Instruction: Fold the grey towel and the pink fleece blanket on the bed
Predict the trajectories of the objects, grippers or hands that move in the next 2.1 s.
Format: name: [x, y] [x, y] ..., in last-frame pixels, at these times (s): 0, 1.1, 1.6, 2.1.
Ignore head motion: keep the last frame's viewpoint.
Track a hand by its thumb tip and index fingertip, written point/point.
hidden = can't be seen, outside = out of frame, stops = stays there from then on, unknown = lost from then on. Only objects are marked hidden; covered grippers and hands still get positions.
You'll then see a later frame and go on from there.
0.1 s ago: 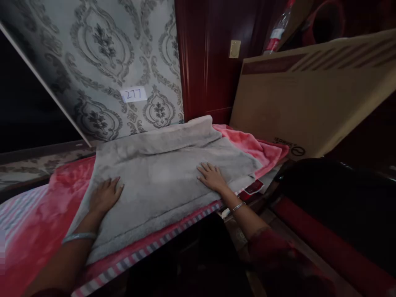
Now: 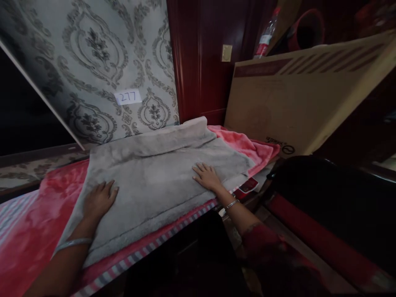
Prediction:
grey towel: [157, 183] [154, 173] stops
right hand: [194, 177]/[193, 168] [239, 146]/[237, 140] [248, 167]/[247, 166] [239, 161]/[239, 156]

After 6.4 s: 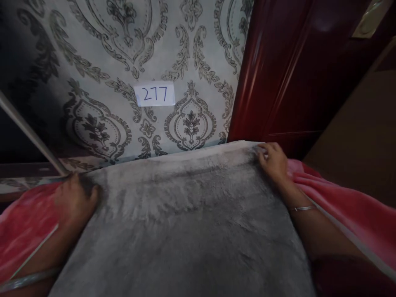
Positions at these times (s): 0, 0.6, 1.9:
grey towel: [183, 231] [188, 238] [183, 264]
left hand: [100, 181]/[83, 174] [141, 177]/[141, 171] [166, 224]/[169, 203]
right hand: [258, 153]/[255, 145] [220, 168]/[216, 164] [330, 222]/[326, 203]

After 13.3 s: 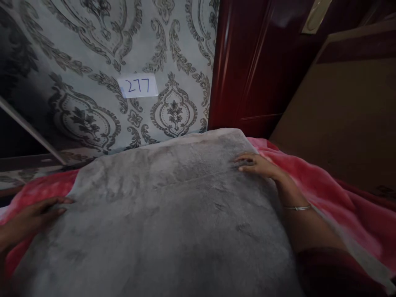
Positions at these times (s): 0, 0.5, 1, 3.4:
grey towel: [167, 223] [182, 226] [189, 234] [198, 242]
left hand: [67, 206]/[66, 205] [64, 211]/[63, 213] [79, 215]/[85, 207] [100, 214]/[105, 212]
right hand: [239, 168]/[233, 163] [227, 176]/[228, 175] [225, 180]/[228, 179] [263, 180]/[260, 180]

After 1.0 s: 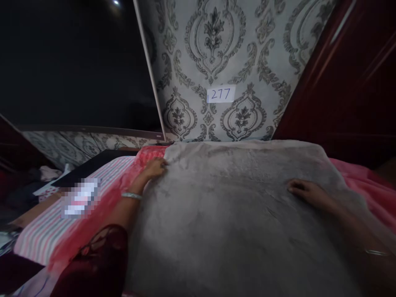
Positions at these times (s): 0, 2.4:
grey towel: [235, 216] [241, 226]
left hand: [167, 169]/[170, 166] [177, 173]/[179, 173]
right hand: [284, 188]/[288, 190] [344, 207]/[339, 207]

